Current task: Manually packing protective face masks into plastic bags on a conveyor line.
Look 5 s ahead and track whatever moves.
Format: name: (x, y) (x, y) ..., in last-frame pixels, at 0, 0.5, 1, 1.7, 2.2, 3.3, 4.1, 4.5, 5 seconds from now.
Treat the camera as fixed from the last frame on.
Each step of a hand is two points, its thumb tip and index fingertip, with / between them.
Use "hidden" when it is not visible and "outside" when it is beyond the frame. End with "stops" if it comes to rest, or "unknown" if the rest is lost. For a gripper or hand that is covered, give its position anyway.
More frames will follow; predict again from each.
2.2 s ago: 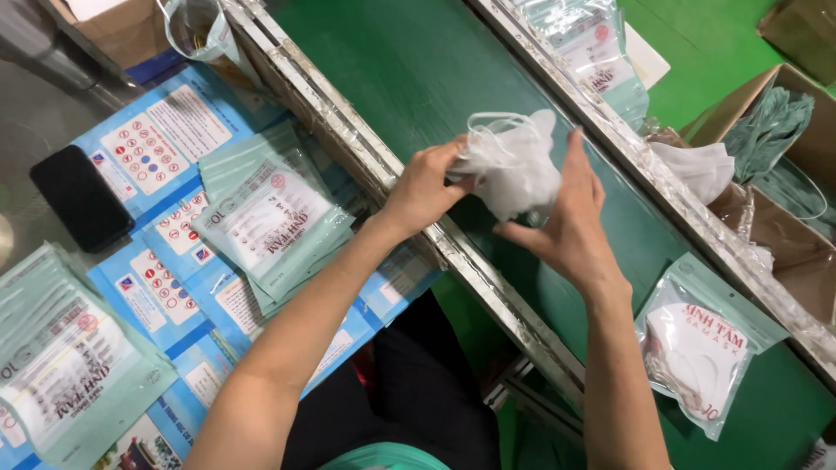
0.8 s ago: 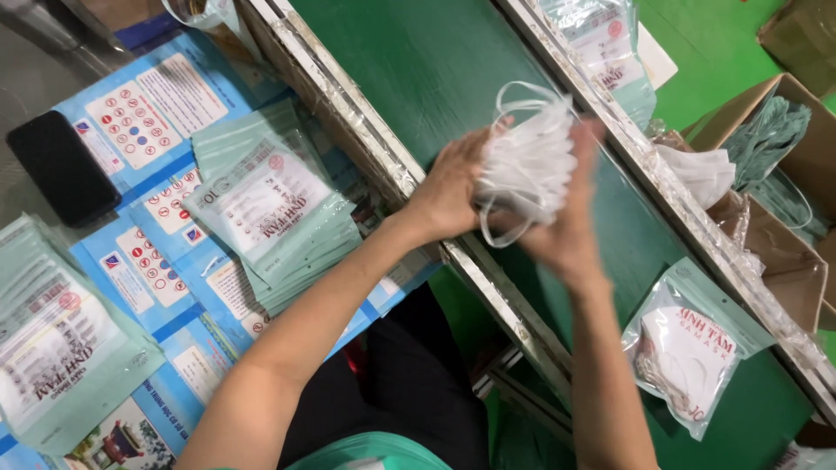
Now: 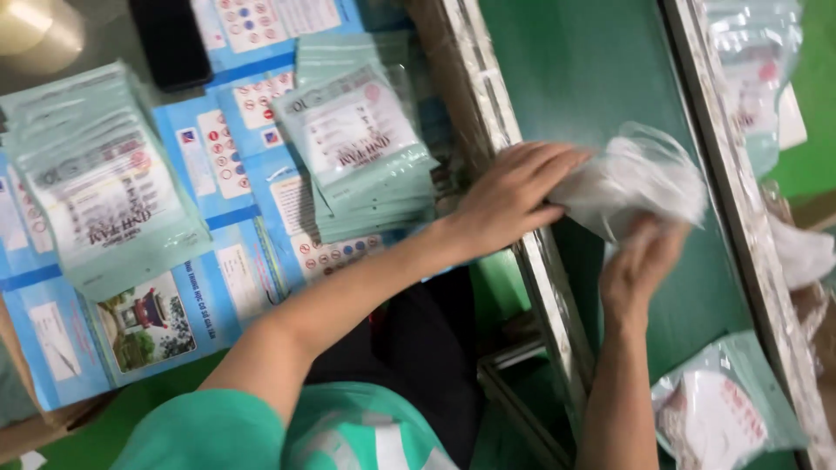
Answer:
stack of white face masks: (634, 185) (646, 187) (412, 200) (438, 194) (428, 161) (474, 288) (714, 378) (756, 406) (756, 406)
mint-green printed zip bag: (353, 133) (358, 129) (381, 124) (447, 108) (420, 161) (489, 271) (711, 359) (762, 406) (762, 406)
stack of white face masks: hidden hidden hidden hidden hidden hidden outside (629, 155) (700, 320)
left hand: (554, 207)/(570, 153) (378, 176)/(385, 168) (381, 173)/(382, 168) (425, 199)/(425, 179) (461, 304)/(448, 299) (455, 234)/(450, 248) outside (587, 161)/(602, 151) (607, 299)/(692, 204)
right hand: (643, 215)/(655, 181) (655, 202)/(643, 193) (435, 197)/(436, 197) (467, 201)/(487, 178) (495, 220)/(485, 206) (549, 257)/(546, 257) (631, 361)/(653, 350) (611, 219)/(668, 156) (675, 333)/(730, 312)

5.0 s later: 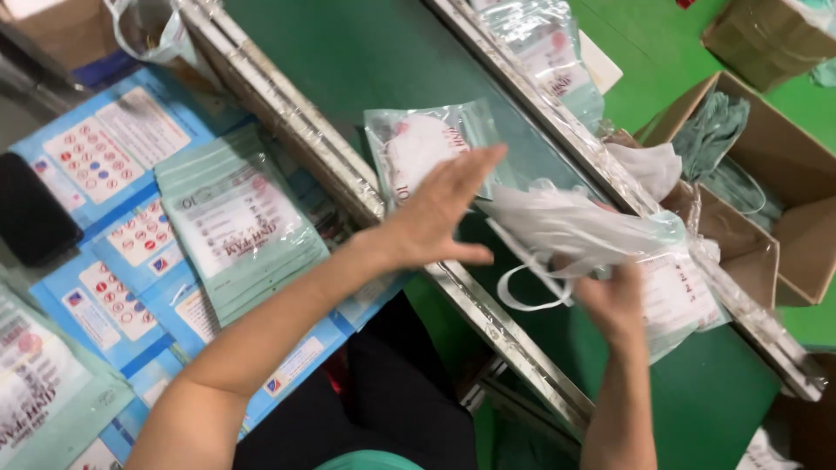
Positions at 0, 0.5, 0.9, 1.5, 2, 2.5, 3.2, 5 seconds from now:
stack of white face masks: (575, 232) (580, 214) (566, 225) (557, 209) (509, 237) (288, 249) (316, 258) hidden
mint-green printed zip bag: (242, 222) (242, 222) (242, 222) (242, 222) (226, 214) (240, 210) (292, 173) (384, 306)
left hand: (493, 253)/(505, 147) (542, 236)/(545, 166) (555, 269)/(540, 149) (525, 241)/(525, 166) (272, 264)/(262, 259) (265, 241)/(262, 235) (228, 259)/(185, 222) unknown
right hand: (563, 253)/(591, 215) (563, 266)/(645, 182) (539, 249)/(635, 178) (568, 232)/(572, 203) (515, 235)/(517, 225) (300, 231)/(303, 213) (340, 236)/(347, 213) (442, 314)/(442, 298)

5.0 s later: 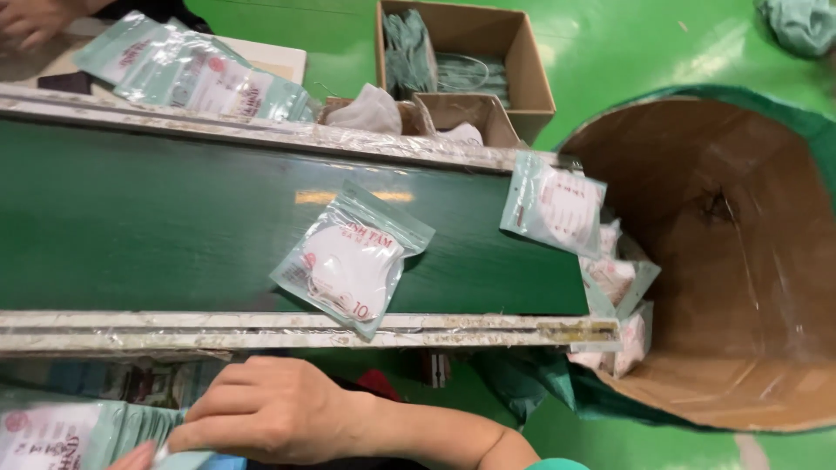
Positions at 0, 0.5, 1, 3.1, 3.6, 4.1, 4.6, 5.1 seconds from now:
stack of white face masks: hidden (248, 443) (253, 459) hidden hidden hidden hidden hidden
mint-green printed zip bag: (183, 460) (225, 433) (244, 452) hidden hidden hidden hidden hidden
stack of white face masks: hidden hidden hidden outside (23, 189) (314, 268) (323, 266) (305, 251)
right hand: (220, 431)/(190, 430) (247, 379)/(253, 380) (252, 438)/(255, 420) (179, 334)/(140, 320) (182, 282)/(131, 236) (303, 299)/(282, 234) (322, 280)/(292, 238) (318, 272)/(314, 213)

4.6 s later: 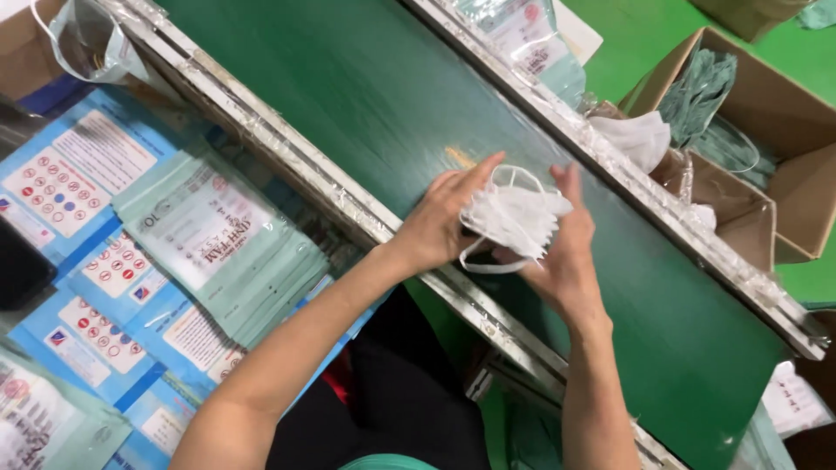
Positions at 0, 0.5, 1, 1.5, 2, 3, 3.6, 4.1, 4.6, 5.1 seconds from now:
stack of white face masks: (513, 219) (503, 196) (502, 208) (247, 275) (284, 281) (289, 262) (295, 332) (325, 367) hidden hidden
mint-green printed zip bag: (216, 235) (216, 235) (207, 230) (225, 224) (253, 233) (301, 258) (307, 316) (326, 349) (582, 261) hidden
pile of mint-green zip bags: (46, 418) (46, 418) (46, 418) (46, 418) (46, 418) (46, 418) (46, 418) (46, 418) (46, 418) (51, 365)
left hand: (495, 248)/(502, 151) (488, 221)/(469, 135) (237, 270)/(230, 261) (227, 263)/(223, 244) (269, 289)/(255, 287) (359, 357)/(360, 331) (214, 357)/(223, 331) (278, 350)/(274, 347) (330, 319)/(314, 275) outside
right hand: (510, 231)/(514, 179) (501, 221)/(536, 171) (518, 219)/(520, 200) (263, 255)/(261, 236) (287, 255)/(292, 232) (357, 281)/(353, 272) (387, 300)/(414, 274) (383, 309)/(387, 308) (549, 186)/(554, 171) (232, 367)/(215, 357)

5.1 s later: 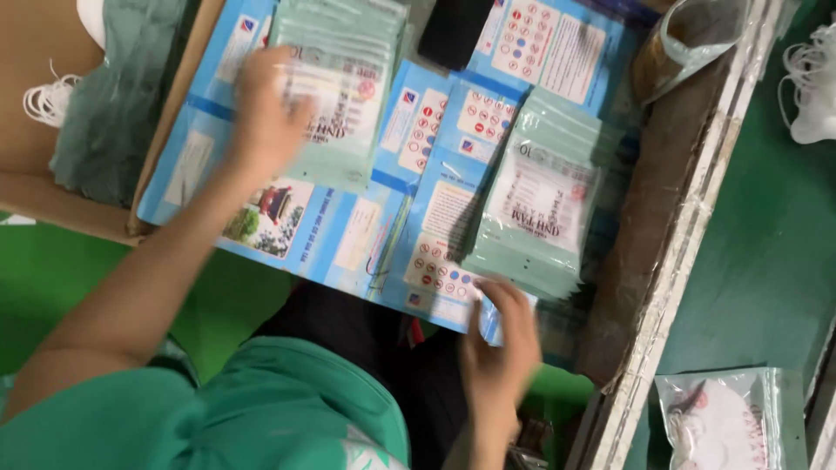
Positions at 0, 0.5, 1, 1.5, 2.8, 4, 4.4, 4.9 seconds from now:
pile of mint-green zip bags: (333, 91) (365, 107) (373, 121) (392, 173) (517, 232) (524, 194) (533, 174) (550, 181)
pile of mint-green zip bags: (542, 196) (542, 196) (510, 205) (520, 233) (540, 215) (535, 184) (539, 167) (551, 176)
stack of white face masks: hidden hidden hidden hidden hidden (808, 74) (808, 74) outside
mint-green printed zip bag: (542, 198) (542, 198) (512, 208) (520, 233) (554, 218) (537, 194) (537, 171) (541, 178)
left hand: (312, 107)/(293, 61) (321, 102)/(325, 85) (334, 124)/(338, 106) (359, 153)/(367, 139) (504, 195)/(500, 198) (530, 165)/(507, 115) (509, 156)/(494, 117) (451, 136)/(459, 113)
right hand: (486, 303)/(496, 289) (571, 239)/(616, 229) (566, 231)/(568, 223) (578, 262)/(577, 257) (584, 244)/(593, 229) (585, 204)/(596, 192) (580, 191)/(618, 162) (774, 138)/outside

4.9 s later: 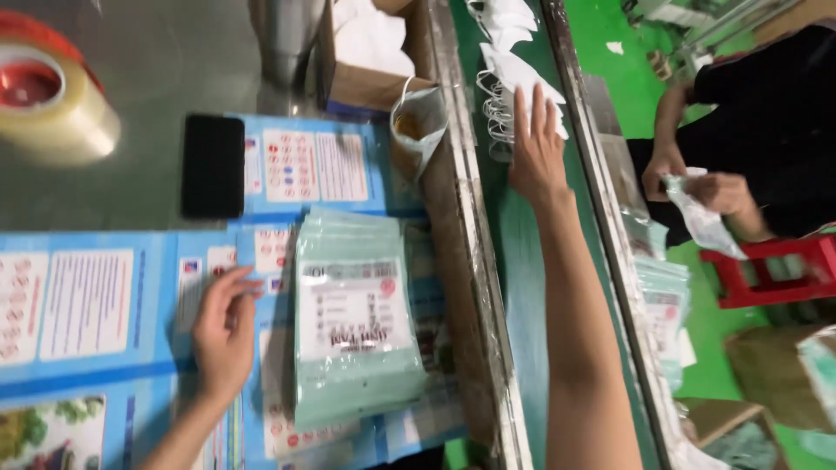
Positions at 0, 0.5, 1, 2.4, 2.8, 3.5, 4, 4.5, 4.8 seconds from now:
stack of white face masks: (520, 94) (518, 189) (653, 456) outside (394, 394) (493, 413) (454, 385) (485, 411) (459, 418)
mint-green printed zip bag: (355, 320) (355, 320) (355, 320) (360, 302) (362, 299) (509, 312) (421, 296) (450, 386) (468, 424)
left hand: (249, 296)/(247, 271) (459, 283)/(471, 213) (585, 453)/(633, 369) (378, 363)/(376, 349) (359, 354)/(381, 325) (466, 427)/(458, 417) (439, 390)/(439, 369) outside outside/(542, 466)
right hand: (525, 164)/(523, 91) (536, 233)/(525, 207) outside/(684, 450) outside/(652, 453) (421, 385)/(426, 361) (496, 399)/(511, 380) (477, 426)/(464, 394) (518, 438)/(531, 418) (502, 465)/(518, 453)

